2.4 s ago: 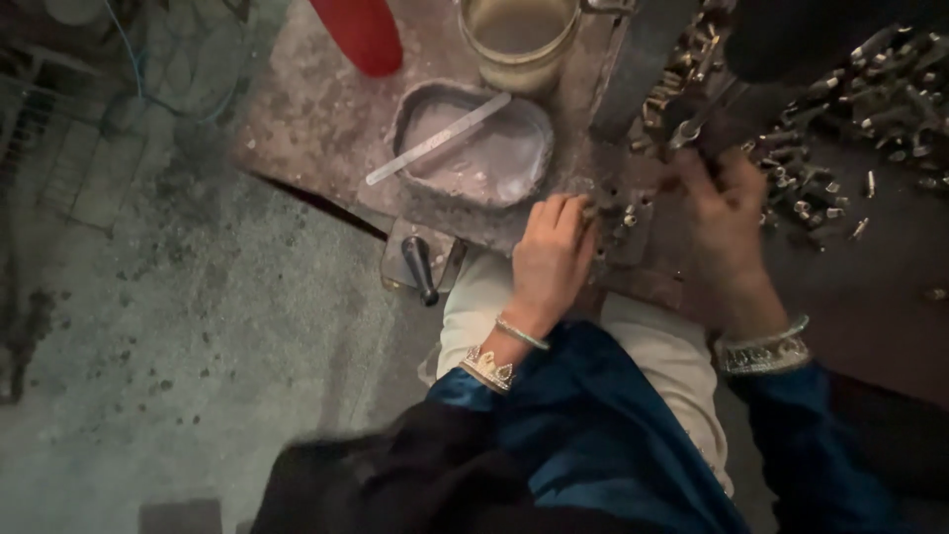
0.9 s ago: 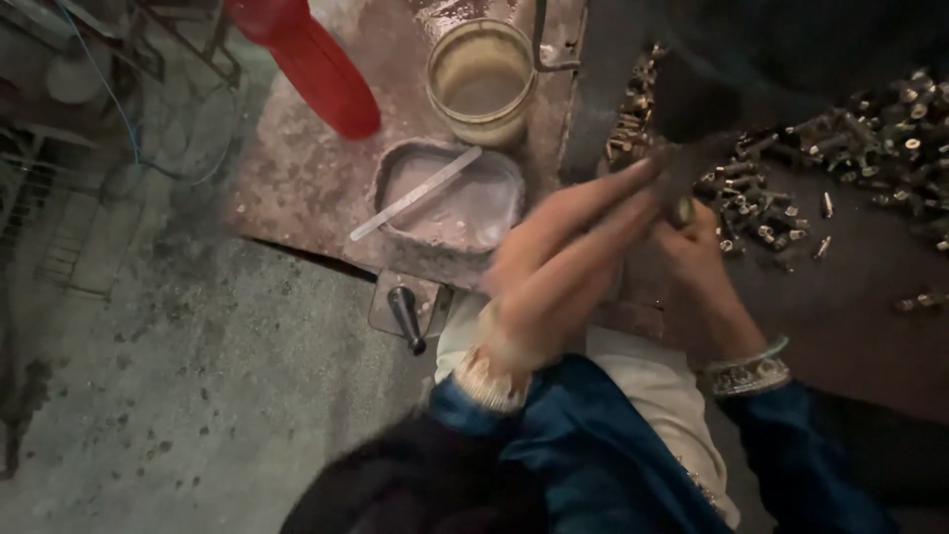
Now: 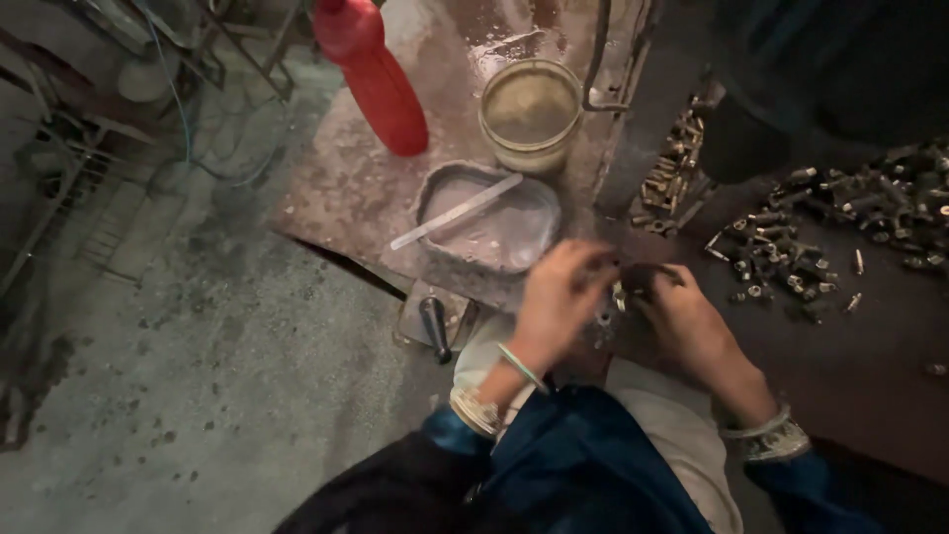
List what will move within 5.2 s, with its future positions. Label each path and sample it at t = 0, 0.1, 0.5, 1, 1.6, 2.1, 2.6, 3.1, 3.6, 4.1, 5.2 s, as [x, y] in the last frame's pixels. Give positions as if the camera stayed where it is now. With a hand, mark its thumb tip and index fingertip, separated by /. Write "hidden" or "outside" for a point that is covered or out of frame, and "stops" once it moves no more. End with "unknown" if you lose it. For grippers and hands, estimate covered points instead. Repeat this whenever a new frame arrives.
dark holding tool: [644, 279] [659, 271] [703, 208] [685, 211] [683, 204] [694, 195] [698, 198] [702, 201] [705, 199] [698, 193] [702, 199]
small metal valve body: [618, 294] [637, 269] [671, 207] [657, 202] [656, 207] [665, 203] [674, 204] [683, 205] [682, 202] [680, 197] [673, 201]
small metal valve body: hidden hidden hidden hidden [691, 299] [650, 289] [613, 279] stops
small brass pin: hidden hidden hidden hidden [696, 322] [670, 315] [592, 282] [516, 249] [527, 248] [593, 297] hidden
left hand: [611, 268]/[605, 238] [636, 284]/[629, 251] [653, 225]/[653, 190] [710, 292]/[722, 278] [652, 333]/[674, 298] [615, 310]/[622, 283] [656, 361]/[662, 345] [508, 247]/[511, 245] [517, 255]/[521, 245] [589, 312]/[586, 299] [617, 256]/[608, 220]
right hand: [649, 303]/[644, 279] [651, 287]/[652, 261] [667, 230]/[664, 211] [651, 233]/[651, 210] [668, 222]/[647, 209] [675, 222]/[656, 202] [669, 224]/[666, 212] [682, 225]/[682, 218] [685, 226]/[702, 211] [682, 217]/[681, 208] [675, 221]/[669, 208]

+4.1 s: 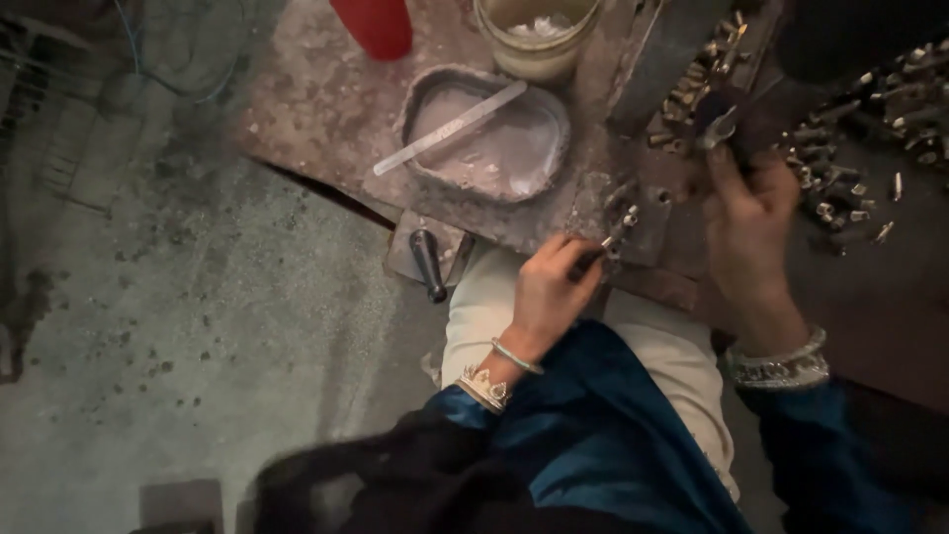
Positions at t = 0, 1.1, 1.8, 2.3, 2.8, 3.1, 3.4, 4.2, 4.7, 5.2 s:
dark holding tool: [741, 125] [745, 132] [674, 226] [682, 207] [730, 153] [733, 142] [728, 147] [712, 134] [718, 129] [735, 134]
small metal valve body: [627, 217] [627, 217] [654, 214] [655, 206] [696, 146] [700, 131] [696, 132] [679, 135] [687, 133] [706, 130]
left hand: [600, 260]/[598, 245] [640, 199]/[633, 155] [632, 211]/[632, 181] [628, 209]/[637, 179] [646, 215]/[657, 179] [745, 203]/[712, 184] [815, 251]/[829, 231] [636, 268]/[673, 238] [689, 250]/[698, 234] [496, 175]/[503, 164]
right hand: [718, 153]/[718, 142] [710, 158]/[704, 142] [660, 244]/[661, 221] [667, 229]/[688, 212] [702, 167]/[696, 147] [692, 163]/[685, 150] [691, 157]/[677, 143] [694, 160]/[677, 145] [696, 163]/[680, 144] [703, 152]/[699, 136]

